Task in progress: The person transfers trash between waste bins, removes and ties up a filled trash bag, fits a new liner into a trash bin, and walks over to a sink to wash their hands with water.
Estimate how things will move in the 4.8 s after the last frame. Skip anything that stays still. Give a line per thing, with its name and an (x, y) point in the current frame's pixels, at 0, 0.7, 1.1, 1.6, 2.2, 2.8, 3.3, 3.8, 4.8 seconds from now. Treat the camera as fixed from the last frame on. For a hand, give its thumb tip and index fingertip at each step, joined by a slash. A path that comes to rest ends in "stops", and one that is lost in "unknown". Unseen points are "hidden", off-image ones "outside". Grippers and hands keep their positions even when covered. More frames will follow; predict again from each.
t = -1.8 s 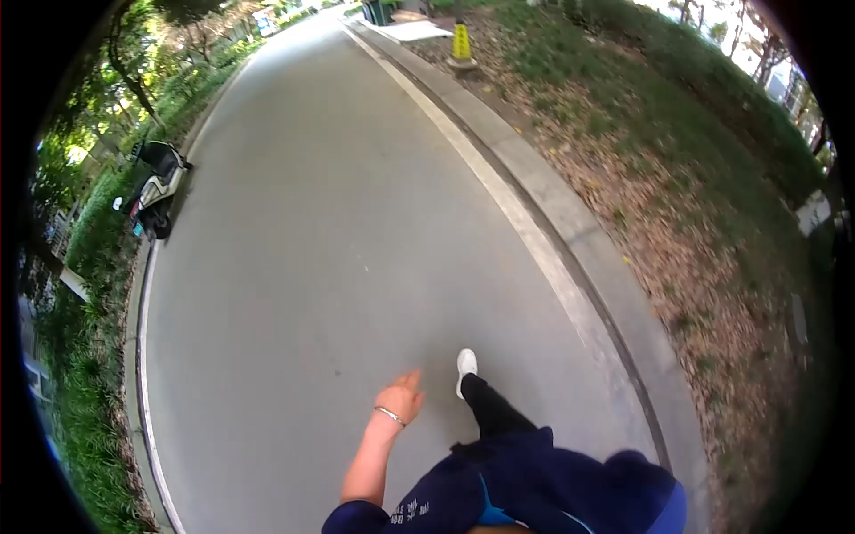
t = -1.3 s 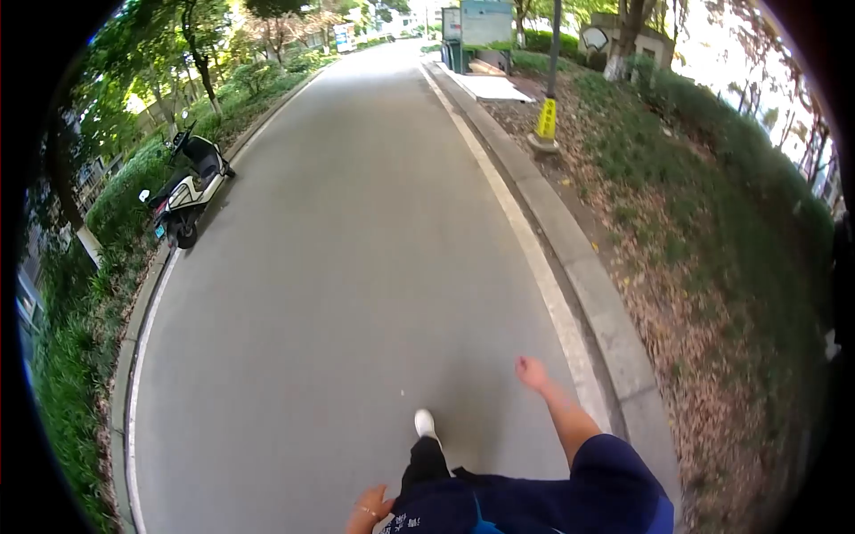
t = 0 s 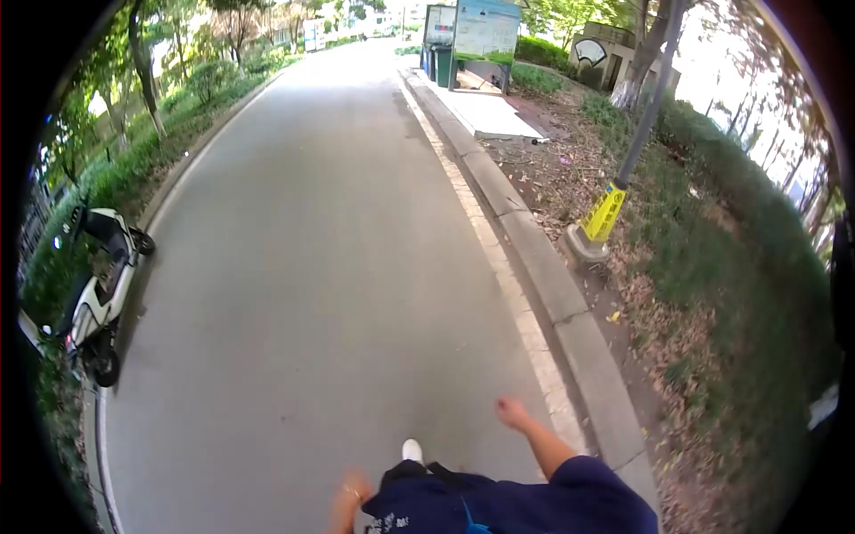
left hand: (373, 483)/(359, 466) (361, 272)/(358, 267) (358, 187)/(354, 181) (363, 147)/(364, 145) (367, 102)/(369, 97) (354, 101)/(351, 102) (378, 72)/(379, 71) (370, 80)/(368, 81) (385, 71)/(384, 73)
right hand: (498, 406)/(499, 406) (457, 247)/(458, 251) (443, 214)/(444, 217) (436, 195)/(438, 198) (412, 140)/(413, 143) (401, 92)/(401, 93) (411, 111)/(412, 113) (405, 77)/(406, 79) (414, 74)/(414, 75)

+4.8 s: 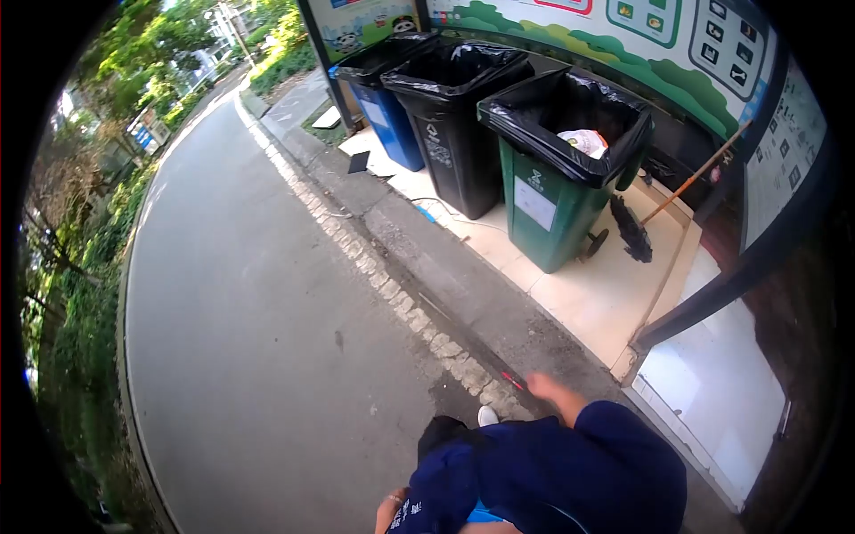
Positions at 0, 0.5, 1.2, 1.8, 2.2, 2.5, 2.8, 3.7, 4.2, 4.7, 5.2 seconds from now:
white and orange plastic bag: (583, 143) (583, 143) (586, 145) (606, 169) (641, 135) (629, 134) (599, 132) (562, 145) (542, 111) (555, 115) (588, 187)
left hand: (416, 490)/(409, 479) (344, 316)/(342, 307) (357, 247)/(359, 247) (370, 161)/(373, 161) (367, 158)/(369, 160) (386, 154)/(389, 155) (399, 160)/(400, 162) (370, 183)/(370, 188) (351, 162)/(353, 167) (345, 125)/(345, 124) (419, 53)/(414, 47)
right hand: (529, 386)/(528, 384) (460, 223)/(458, 218) (582, 152)/(582, 152) (631, 153)/(632, 159) (665, 113)/(670, 115) (657, 119)/(659, 120) (633, 123)/(637, 123) (574, 123)/(585, 122) (535, 111)/(550, 112) (542, 125)/(566, 117) (544, 181)/(553, 176)

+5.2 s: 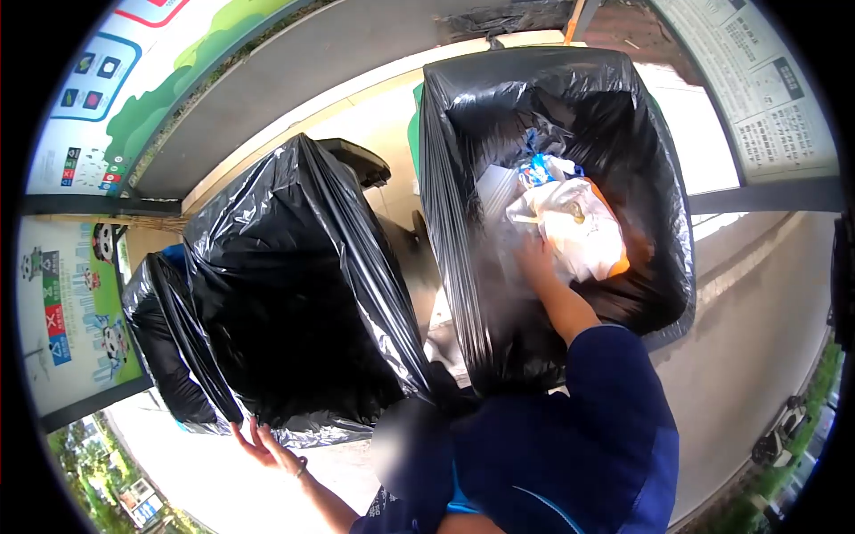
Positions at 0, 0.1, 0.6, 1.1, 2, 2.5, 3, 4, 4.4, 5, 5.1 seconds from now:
white and orange plastic bag: (578, 227) (580, 228) (605, 242) (591, 262) (137, 367) (170, 345) stops
translucent pale plastic bag: (508, 254) (514, 251) (597, 157) (589, 118) (104, 379) (194, 388) stops
bunch of white bags and blue wrappers: (537, 175) (537, 175) (537, 175) (537, 175) (537, 175) (537, 175) (537, 175) (535, 205) (548, 195) (605, 216) (566, 245)
small crumpled clear plastic bag: hidden hidden (545, 257) (545, 257) (545, 257) (545, 257) (545, 257) (545, 257) (547, 270) (617, 304) (571, 305)
left hand: (258, 431)/(233, 427) (267, 431)/(237, 429) (289, 407)/(265, 394) (274, 429)/(252, 419) (293, 492)/(279, 491) (283, 471)/(266, 467) (321, 421)/(294, 409) (322, 404)/(300, 396) (320, 406)/(298, 398) (320, 435)/(292, 419) (308, 445)/(282, 430)
right hand: (525, 267)/(524, 248) (531, 258)/(531, 250) (649, 180)/(648, 171) (711, 155)/(724, 126) (96, 355)/(88, 349) (169, 388)/(160, 385) (561, 182)/(579, 163) (545, 219)/(562, 206) (567, 218)/(566, 215) (686, 227)/(677, 203) (718, 225)/(708, 198)

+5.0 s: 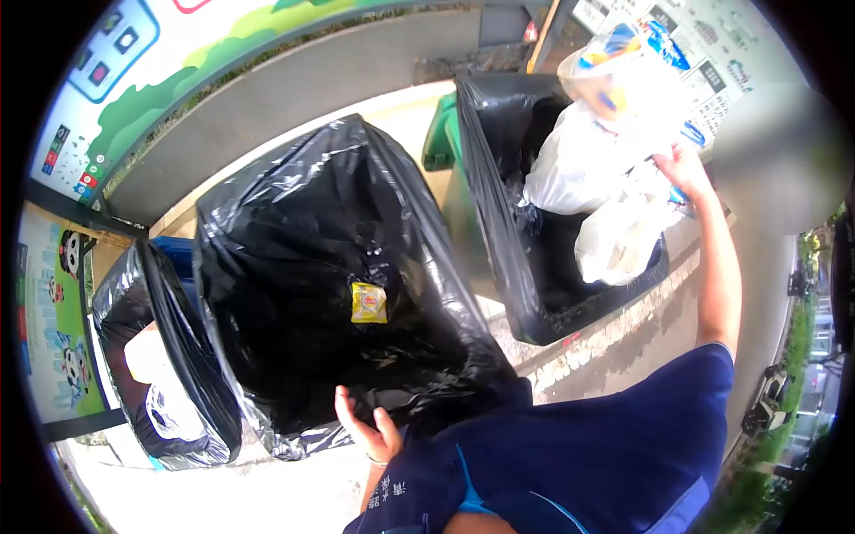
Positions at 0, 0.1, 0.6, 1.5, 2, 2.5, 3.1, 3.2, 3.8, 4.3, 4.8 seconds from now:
bunch of white bags and blue wrappers: (612, 147) (606, 146) (109, 203) (149, 393) (150, 380) stops
small crumpled clear plastic bag: (612, 251) (575, 266) (348, 312) stops
clear plastic container with small black bag and green wrapper: (492, 189) (492, 189) (492, 189) (492, 189) (492, 189) (492, 189) (528, 189) (538, 214) (522, 227) (528, 224) (516, 240)
left hand: (376, 413)/(340, 396) (358, 431)/(326, 414) (278, 465)/(244, 458) (301, 513)/(279, 517) (332, 433)/(301, 417) (412, 358)/(381, 350) (408, 347)/(370, 355) unknown
right hand: (653, 153)/(645, 143) (670, 126)/(661, 118) unknown

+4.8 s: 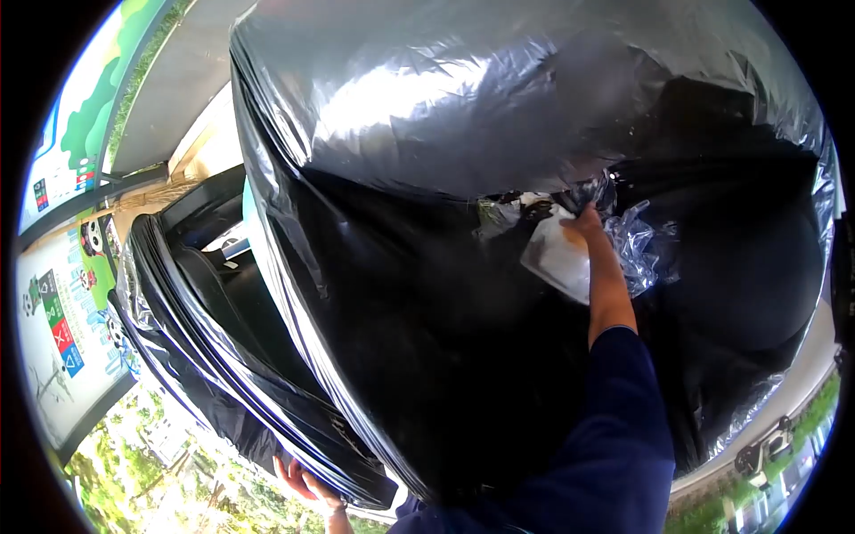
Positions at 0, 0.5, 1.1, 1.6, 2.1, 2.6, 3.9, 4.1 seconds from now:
clear plastic container with small black bag and green wrapper: (561, 256) (543, 312) (602, 423) outside hidden hidden (180, 386) (190, 385)
left hand: (301, 473)/(277, 461) (300, 479)/(273, 469) (300, 491)/(274, 485) (303, 508)/(277, 505) (289, 502)/(269, 502) (286, 492)/(266, 491) (261, 471)/(249, 469) (251, 461)/(240, 458)
right hand: (563, 227)/(589, 199) (567, 270)/(571, 256) (663, 388)/(668, 362) unknown

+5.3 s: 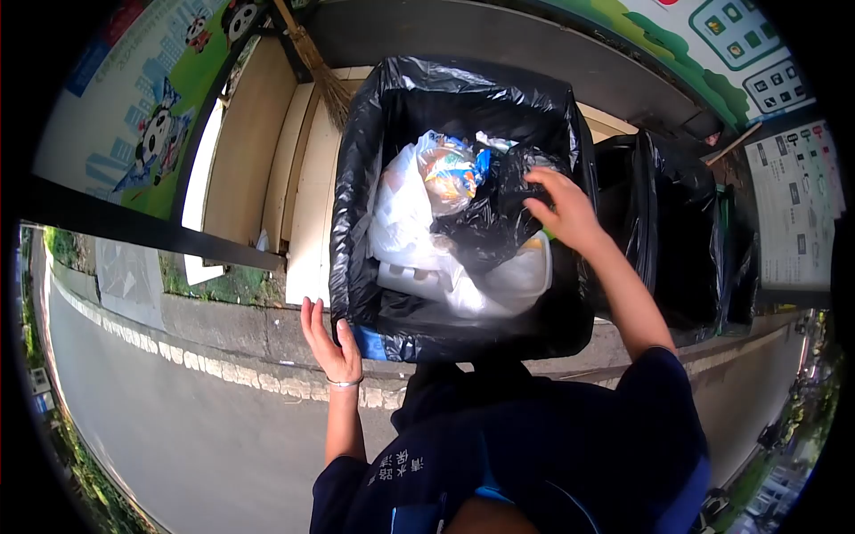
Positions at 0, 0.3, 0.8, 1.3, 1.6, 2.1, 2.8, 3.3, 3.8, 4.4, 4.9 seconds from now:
large black bin liner: (461, 214) (461, 214) (461, 214) (460, 200) (463, 200) (470, 224) (471, 214) (476, 258) (465, 249) (455, 266) (482, 237)
left hand: (340, 322)/(318, 302) (357, 298)/(324, 281) (351, 300)/(322, 287) (350, 298)/(324, 286) (352, 298)/(325, 286) (326, 205)/(304, 190) (346, 66)/(341, 66) (330, 273)/(317, 251) (324, 259)/(338, 255) (323, 337)/(311, 311) (523, 313)/(524, 289)
right hand: (527, 208)/(529, 184) (485, 242)/(484, 208) (508, 156)/(510, 144) (538, 100)/(542, 83) (574, 91)/(576, 95) (579, 257)/(587, 232) (590, 285)/(577, 282) (595, 330)/(586, 336) (594, 322)/(593, 316) (558, 329)/(560, 322) (520, 335)/(536, 323)

